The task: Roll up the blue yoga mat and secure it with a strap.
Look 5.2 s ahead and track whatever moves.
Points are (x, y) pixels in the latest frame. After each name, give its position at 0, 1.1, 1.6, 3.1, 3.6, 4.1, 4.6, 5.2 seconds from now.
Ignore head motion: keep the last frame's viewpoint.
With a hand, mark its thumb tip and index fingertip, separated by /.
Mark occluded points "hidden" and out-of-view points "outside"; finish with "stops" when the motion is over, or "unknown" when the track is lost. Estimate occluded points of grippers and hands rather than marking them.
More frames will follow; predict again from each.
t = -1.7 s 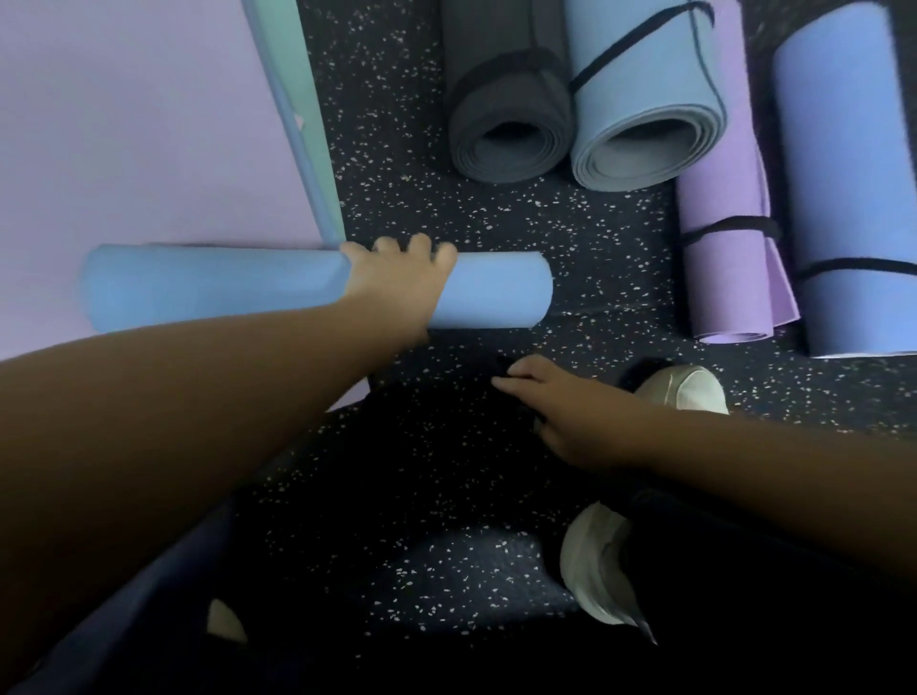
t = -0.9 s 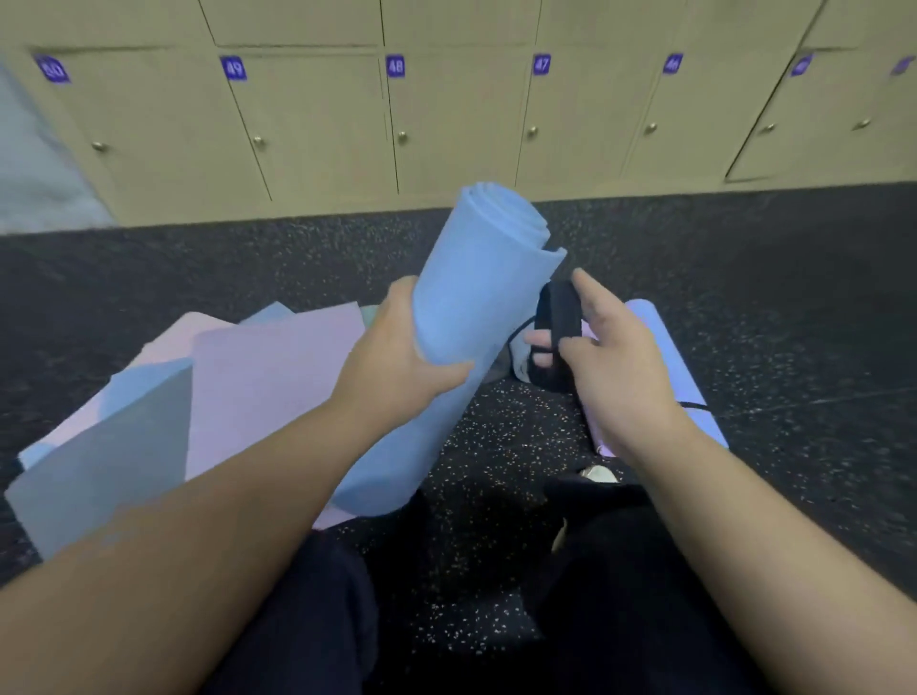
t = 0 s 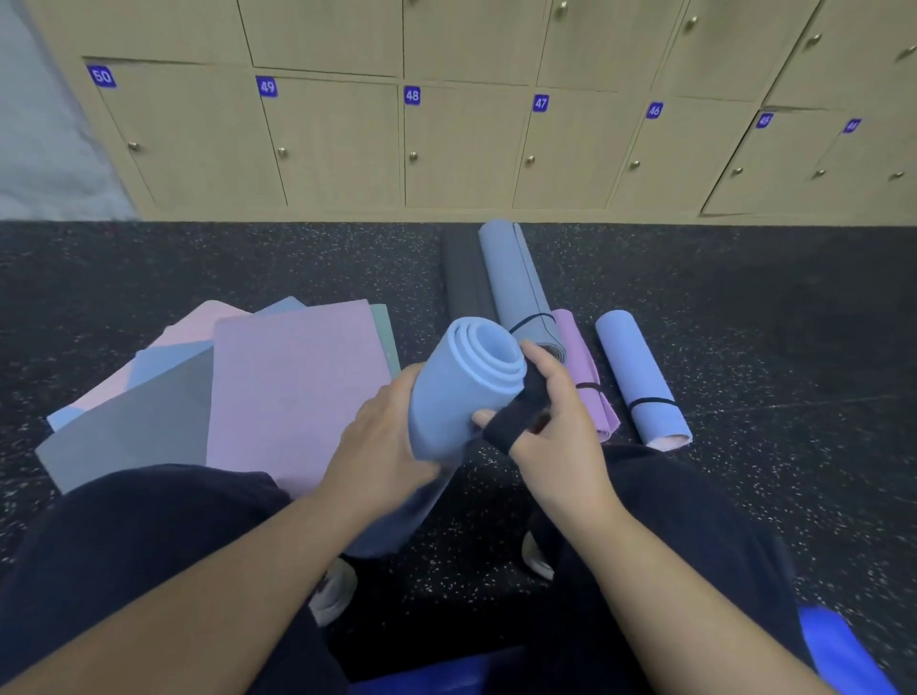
light blue yoga mat: (437, 430) (438, 457) (450, 451) (452, 457) (442, 466) (443, 481) (464, 453) (456, 446)
black elastic strap: (516, 413) (464, 450) (465, 452) (431, 453) (408, 445) (449, 420) (438, 479) (443, 458)
left hand: (467, 456)/(443, 372) (434, 423)/(429, 384) (451, 414)/(452, 372) (403, 416)/(421, 402) (395, 440)/(380, 436) (436, 419)/(449, 398) (428, 457)/(423, 440) (459, 461)/(474, 375)
right hand: (475, 419)/(510, 345) (447, 460)/(443, 399) (468, 456)/(457, 386) (450, 468)/(448, 391) (436, 489)/(431, 427) (449, 509)/(428, 448) (467, 460)/(473, 404) (447, 462)/(479, 391)

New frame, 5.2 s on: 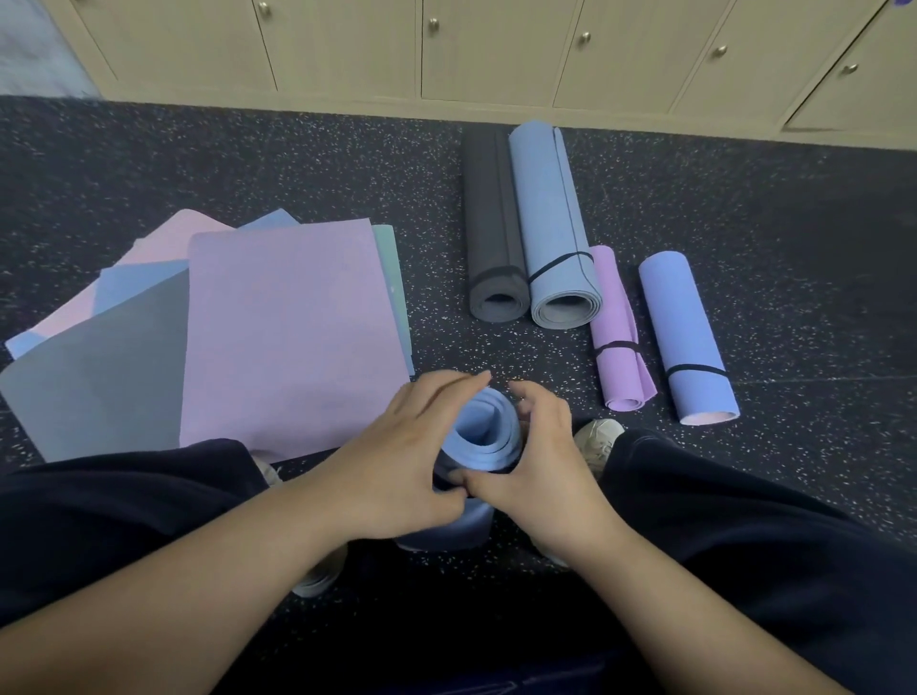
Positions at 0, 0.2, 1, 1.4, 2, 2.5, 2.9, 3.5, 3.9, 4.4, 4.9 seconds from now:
light blue yoga mat: (466, 466) (459, 471) (454, 489) (457, 494) (450, 472) (442, 464) (443, 456) (449, 440) (440, 434) (430, 429) (421, 438)
black elastic strap: (447, 483) (442, 491) (475, 512) (476, 520) (453, 501) (460, 488) (437, 477) (455, 463) (441, 442) (430, 437) (424, 442)
left hand: (468, 489)/(498, 371) (469, 510)/(499, 378) (474, 531)/(482, 430) (468, 540)/(481, 435) (443, 481)/(448, 404) (444, 493)/(475, 403) (399, 426)/(489, 400) (455, 452)/(483, 413) (419, 412)/(456, 399) (432, 406)/(453, 395) (428, 421)/(439, 414)
right hand: (451, 483)/(502, 385) (446, 503)/(473, 399) (491, 492)/(480, 394) (494, 486)/(480, 387) (475, 489)/(481, 413) (474, 450)/(454, 403) (453, 465)/(468, 408) (463, 445)/(480, 433) (473, 450)/(473, 433) (448, 450)/(430, 423) (440, 467)/(441, 458)

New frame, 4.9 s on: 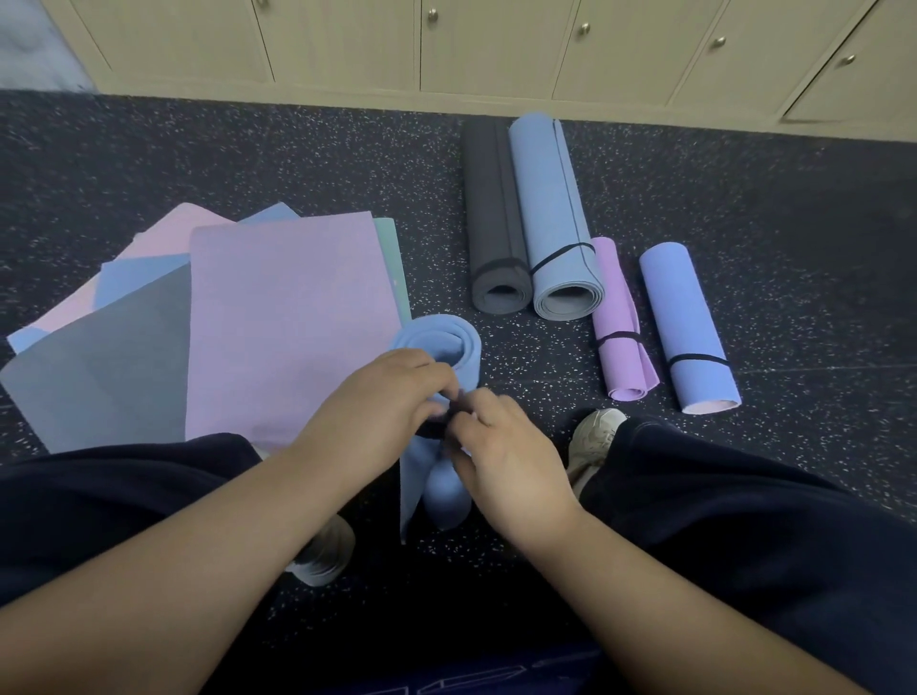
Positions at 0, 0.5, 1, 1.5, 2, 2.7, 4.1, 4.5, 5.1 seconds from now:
light blue yoga mat: (433, 423) (444, 422) (437, 418) (458, 431) (468, 458) (497, 449) (504, 362) (513, 386) (494, 287)
black elastic strap: (436, 427) (444, 431) (435, 442) (457, 459) (465, 437) (485, 455) (446, 390) (497, 321) (492, 263)
left hand: (439, 405)/(450, 399) (438, 401)/(446, 401) (417, 382)/(422, 379) (439, 420)/(443, 422) (423, 356)/(425, 348) (500, 366)/(504, 356) (383, 335)/(401, 343) (476, 328)/(497, 313) (442, 361)/(491, 284)
right hand: (452, 451)/(452, 443) (457, 449)/(461, 430) (452, 446)/(459, 444) (508, 410)/(498, 387) (498, 441)/(497, 425) (463, 493)/(449, 464) (500, 430)/(527, 323) (493, 428)/(503, 329) (470, 416)/(508, 286)

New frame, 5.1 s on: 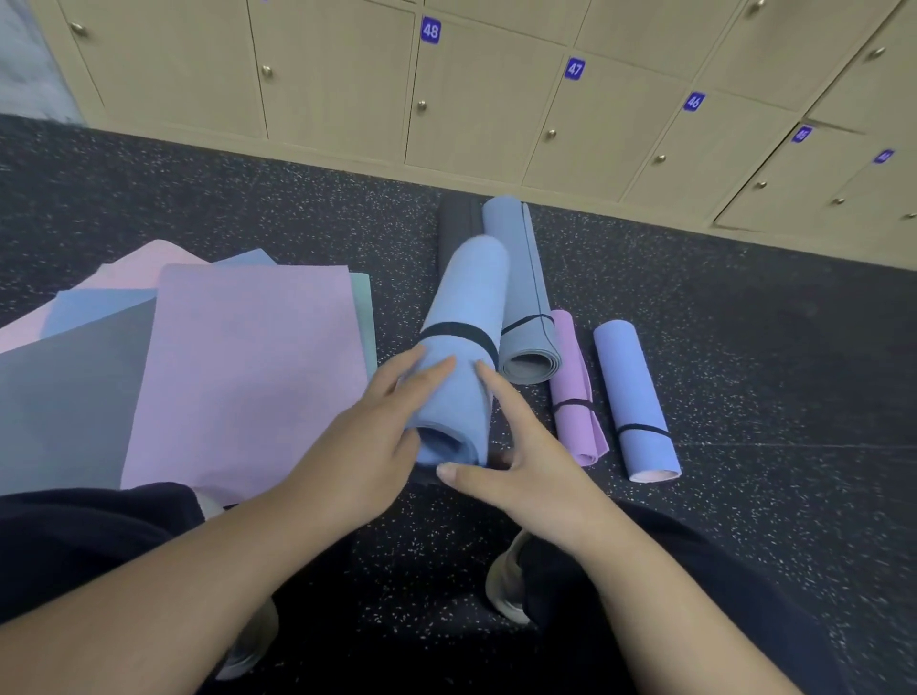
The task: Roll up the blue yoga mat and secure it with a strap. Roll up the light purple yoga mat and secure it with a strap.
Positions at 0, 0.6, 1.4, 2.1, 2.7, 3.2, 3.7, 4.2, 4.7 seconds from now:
light blue yoga mat: (461, 351) (564, 324) (613, 354) (607, 380) (596, 381) stops
black elastic strap: (461, 332) (560, 307) (613, 354) (607, 395) (625, 408) stops
left hand: (410, 422)/(461, 357) (579, 395)/(614, 339) (586, 421)/(606, 408) (548, 439)/(568, 431) (423, 404)/(435, 380) (338, 440)/(348, 393) (289, 483)/(315, 427) (289, 469)/(319, 433) (276, 492)/(291, 468)
right hand: (434, 478)/(475, 358) (628, 391)/(605, 316) (648, 397)/(624, 356) (623, 440)/(617, 402) (491, 421)/(471, 396) (395, 434)/(375, 416) (358, 449)/(336, 438) (358, 456)/(338, 445) (355, 452)/(327, 460)

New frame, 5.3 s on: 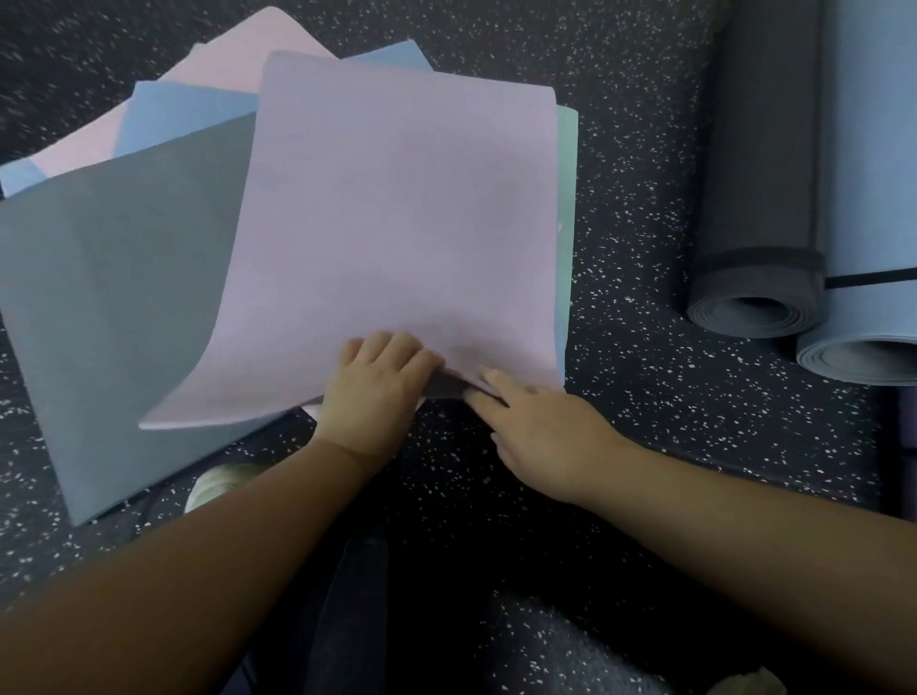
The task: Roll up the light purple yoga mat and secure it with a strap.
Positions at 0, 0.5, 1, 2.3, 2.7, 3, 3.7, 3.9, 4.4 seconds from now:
light purple yoga mat: (394, 244) (420, 168) (586, 153) (615, 206) (616, 193) (616, 213) (560, 255) (563, 258) (564, 246)
left hand: (418, 377)/(434, 359) (482, 343)/(495, 301) (647, 427)/(642, 296) (464, 372)/(485, 332) (514, 342)/(561, 329) (523, 363)/(554, 363) (492, 447)/(504, 448) (476, 449)/(503, 448) (504, 418)/(512, 400)
right hand: (492, 427)/(456, 377) (540, 358)/(549, 287) (648, 331)/(680, 280) (611, 424)/(636, 343) (633, 406)/(629, 340) (613, 432)/(599, 384) (595, 522)/(585, 470) (603, 500)/(584, 466) (636, 421)/(621, 409)

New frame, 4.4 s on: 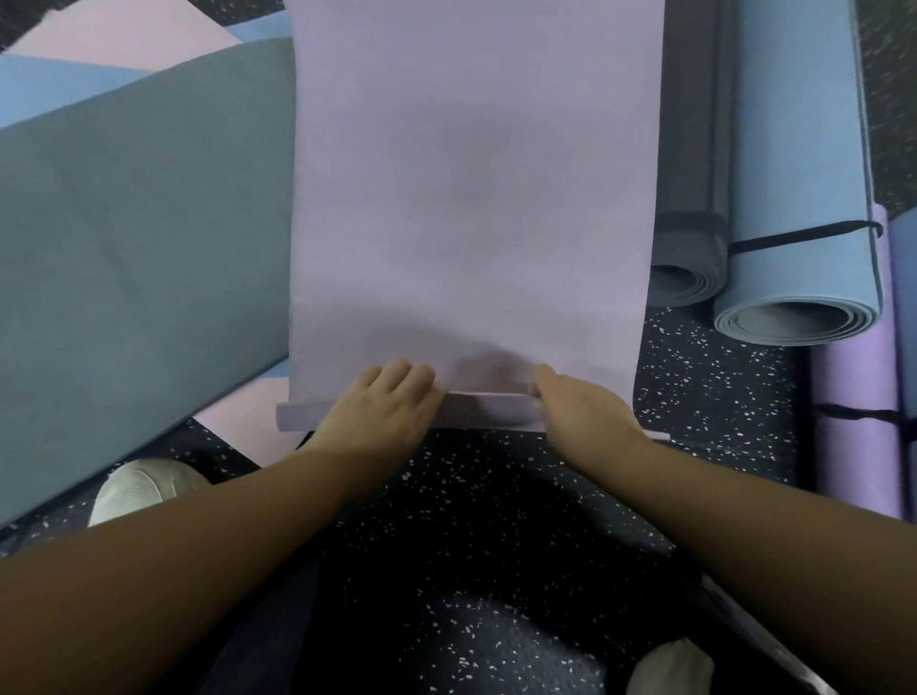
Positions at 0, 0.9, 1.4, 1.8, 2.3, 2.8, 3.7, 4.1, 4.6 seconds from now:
light purple yoga mat: (473, 222) (470, 222) (470, 223) (469, 225) (456, 236) (465, 242) stops
left hand: (410, 411)/(423, 390) (417, 430)/(458, 381) (390, 483)/(426, 428) (405, 415)/(442, 394) (417, 430)/(448, 412) (403, 444)/(423, 420) (396, 500)/(398, 457) (394, 482)/(406, 447) (401, 497)/(406, 450)
right hand: (552, 401)/(537, 390) (524, 451)/(495, 402) (523, 465)/(493, 412) (532, 429)/(508, 406) (544, 441)/(519, 422) (524, 472)/(506, 447) (535, 445)/(532, 436) (528, 438)/(534, 430) (530, 460)/(523, 429)

